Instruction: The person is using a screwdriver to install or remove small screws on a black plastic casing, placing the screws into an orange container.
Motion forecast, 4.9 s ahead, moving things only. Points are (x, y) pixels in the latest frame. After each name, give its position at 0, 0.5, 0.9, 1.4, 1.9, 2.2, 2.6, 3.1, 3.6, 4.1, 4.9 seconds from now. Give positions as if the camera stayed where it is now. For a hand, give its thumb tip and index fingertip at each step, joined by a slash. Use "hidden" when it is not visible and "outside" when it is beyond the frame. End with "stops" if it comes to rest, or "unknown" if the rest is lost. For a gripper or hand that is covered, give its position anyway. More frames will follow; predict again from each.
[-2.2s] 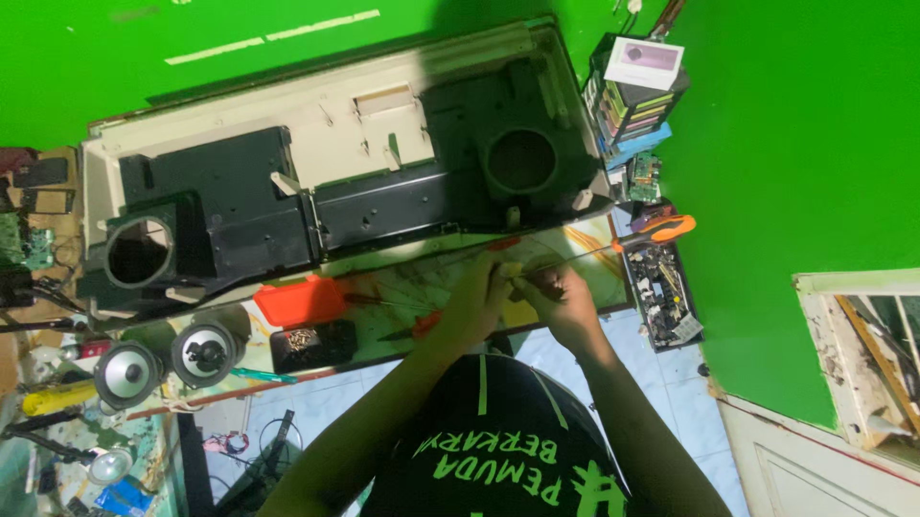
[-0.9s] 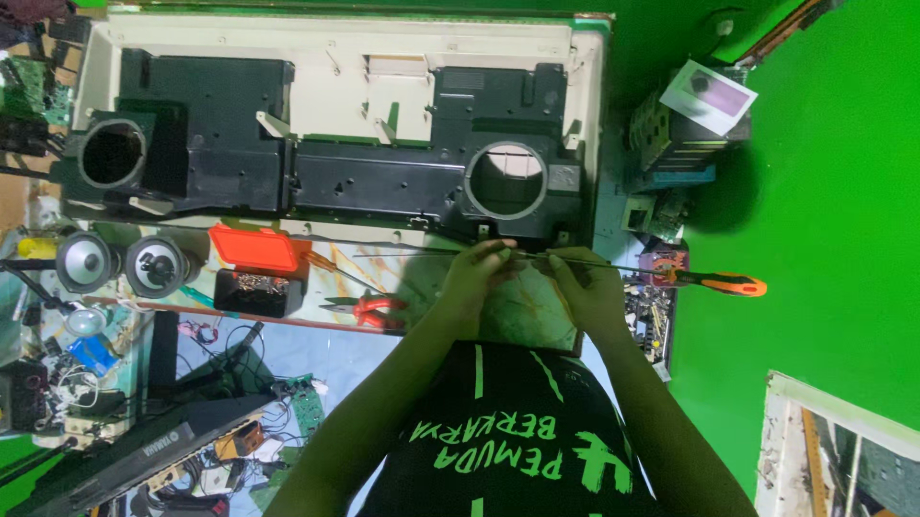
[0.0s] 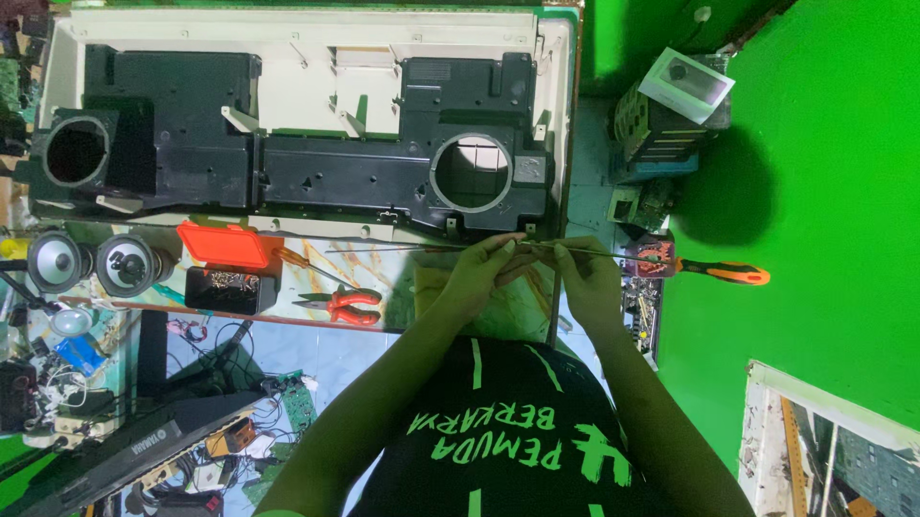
long screwdriver with orange and black handle: (664, 263) (657, 266) (647, 263) (653, 261) (658, 259) (653, 265) (633, 270) (620, 268) (616, 265) (611, 264) (582, 256)
left hand: (509, 245)/(524, 238) (511, 249)/(525, 237) (515, 255)/(524, 237) (515, 256)/(525, 233) (514, 263)/(524, 230) (500, 250)/(508, 239) (522, 275)/(516, 251) (528, 263)/(520, 262) (519, 262)/(525, 252) (517, 266)/(520, 256) (518, 265)/(520, 246)

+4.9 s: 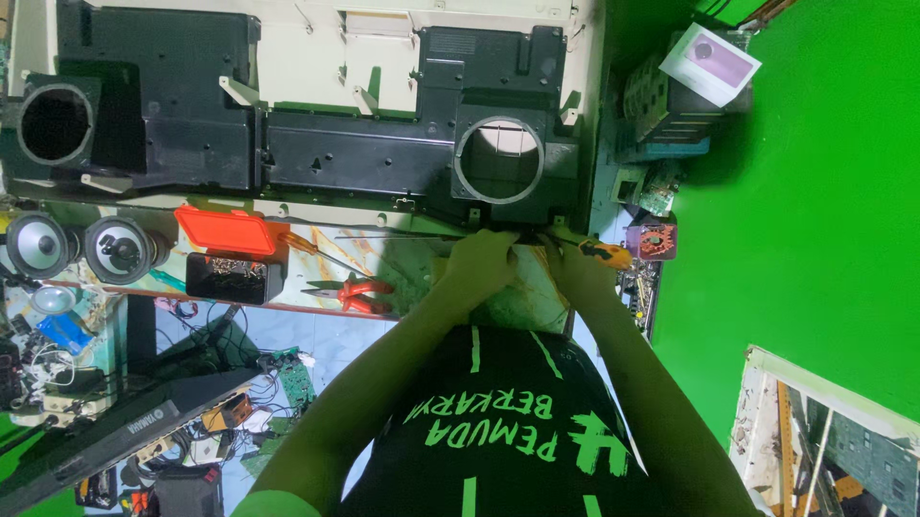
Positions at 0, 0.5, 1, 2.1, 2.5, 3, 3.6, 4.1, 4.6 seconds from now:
long screwdriver with orange and black handle: (578, 244) (562, 241) (547, 237) (546, 241) (551, 243) (555, 239) stops
left hand: (513, 252)/(516, 233) (561, 267)/(568, 228) (544, 248)/(549, 219) (545, 253)/(548, 225) (541, 255)/(550, 219) (544, 249)/(551, 223) (546, 252)/(553, 225) (551, 251)/(570, 225) (555, 250)/(572, 228)
right hand: (547, 244)/(549, 231) (543, 244)/(546, 236) (563, 240)/(560, 224) (552, 256)/(539, 217) (557, 251)/(545, 230) (548, 252)/(568, 228) (546, 256)/(548, 219) (563, 245)/(553, 220) (553, 240)/(568, 214)

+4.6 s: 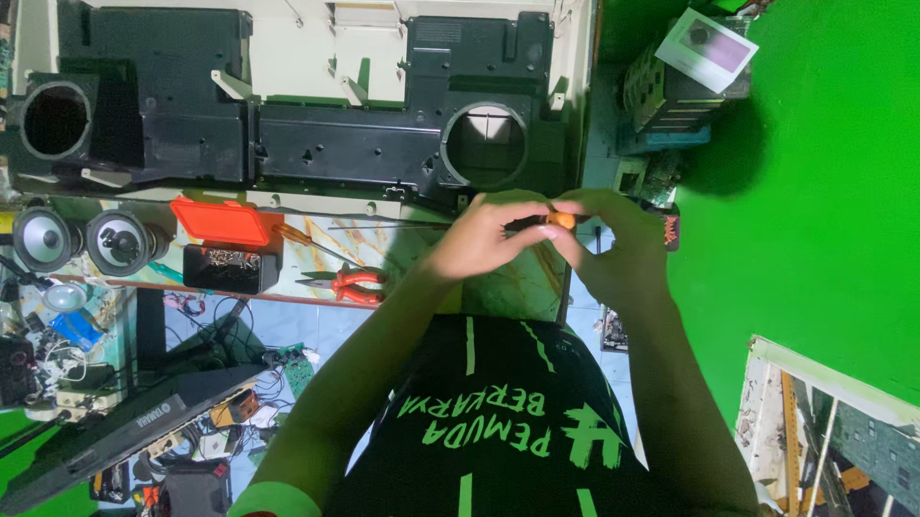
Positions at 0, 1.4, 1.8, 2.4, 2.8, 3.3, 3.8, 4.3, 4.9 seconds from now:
left hand: (550, 238)/(567, 215) (541, 235)/(548, 213) (546, 234)/(554, 204) (545, 234)/(554, 208) (540, 236)/(547, 219) (540, 227)/(544, 203) (545, 230)/(556, 203) (542, 230)/(549, 200) (540, 232)/(538, 204)
right hand: (548, 227)/(561, 201) (565, 222)/(545, 205) (551, 230)/(553, 193) (553, 233)/(552, 197) (534, 236)/(538, 197) (549, 238)/(548, 194) (548, 230)/(550, 194) (547, 229)/(551, 201) (536, 233)/(540, 204)

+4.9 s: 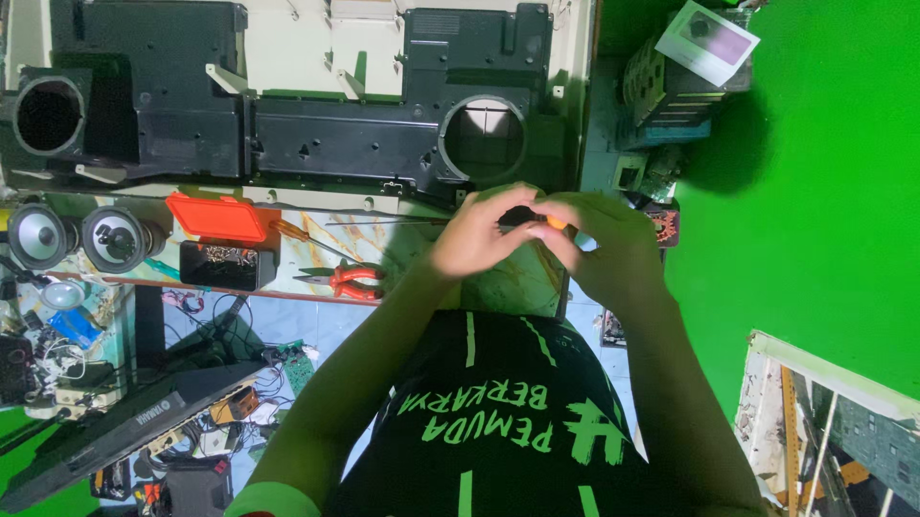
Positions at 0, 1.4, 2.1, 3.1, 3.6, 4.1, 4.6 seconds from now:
left hand: (542, 229)/(540, 201) (536, 230)/(535, 207) (543, 241)/(552, 218) (547, 229)/(565, 222) (534, 234)/(549, 215) (552, 231)/(567, 208) (549, 238)/(562, 217)
right hand: (537, 230)/(541, 201) (525, 239)/(533, 201) (543, 239)/(551, 213) (556, 250)/(547, 220) (536, 240)/(543, 211) (567, 237)/(556, 196) (557, 234)/(558, 214)

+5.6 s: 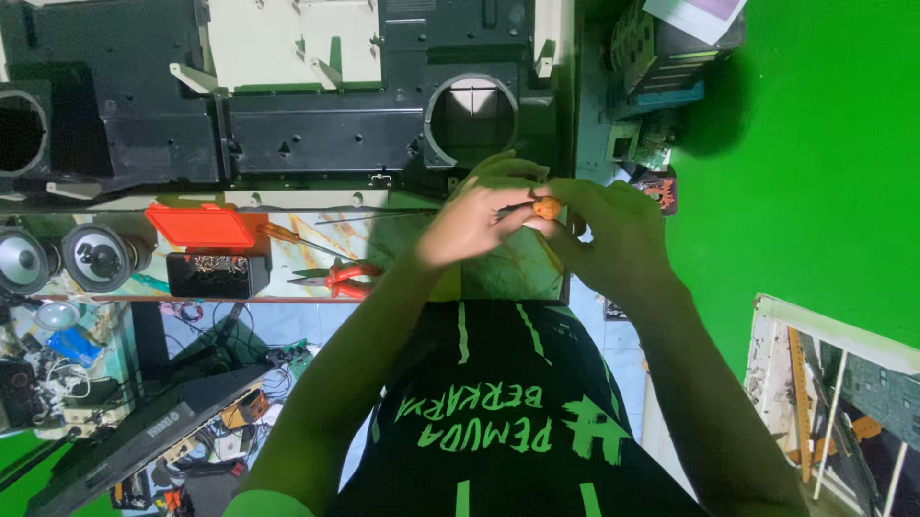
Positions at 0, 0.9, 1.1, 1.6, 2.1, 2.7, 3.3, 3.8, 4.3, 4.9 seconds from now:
long screwdriver with orange and black handle: (540, 208) (543, 206) (549, 201) (548, 219) (546, 213) (558, 201) (556, 197) (558, 192) (586, 198) (516, 157)
left hand: (533, 217)/(547, 195) (533, 213)/(554, 199) (536, 207)/(549, 193) (529, 221)/(545, 210) (533, 217)/(538, 218) (538, 215)/(554, 206) (545, 217)/(556, 193) (544, 205)/(555, 197) (558, 197)/(581, 184) (522, 169)/(529, 157)
right hand: (531, 222)/(543, 181) (541, 216)/(543, 189) (545, 212)/(548, 195) (549, 238)/(531, 200) (542, 226)/(532, 201) (556, 205)/(561, 191) (562, 206)/(551, 178) (555, 199)/(561, 187) (580, 192)/(596, 179) (611, 170)/(616, 159)

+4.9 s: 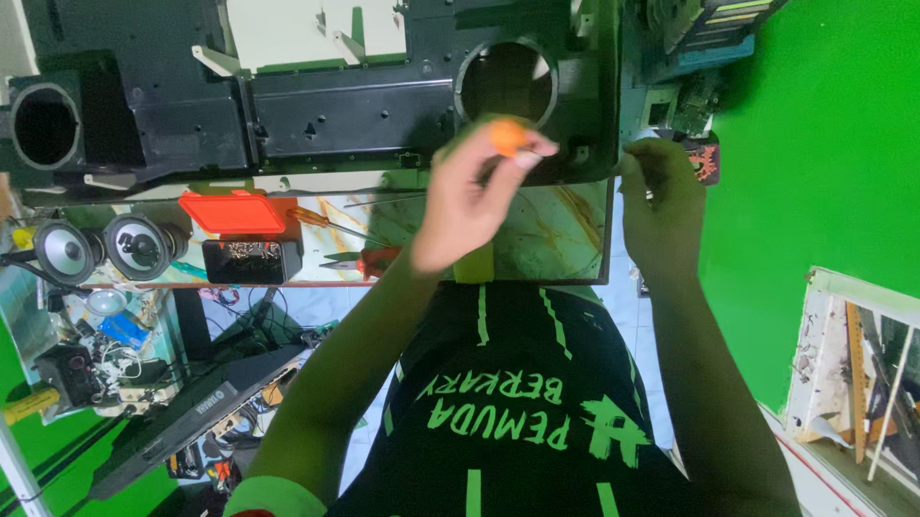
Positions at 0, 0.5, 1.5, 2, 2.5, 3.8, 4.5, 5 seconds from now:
long screwdriver with orange and black handle: (517, 145) (444, 178) (359, 251) (208, 328) (195, 313) (232, 223) (237, 212) (205, 220)
left hand: (524, 159)/(532, 145) (425, 163)/(434, 159) (382, 268)/(402, 263) (249, 337)/(259, 350) (209, 331)/(224, 323) (223, 245)/(233, 234) (225, 236)/(240, 231) (176, 225)/(204, 246)
right hand: (625, 157)/(631, 144) (562, 208)/(554, 197) (464, 259)/(454, 246) (296, 306)/(291, 291) (245, 302)/(244, 288) (259, 236)/(261, 226) (231, 249)/(234, 237) (214, 244)/(216, 235)

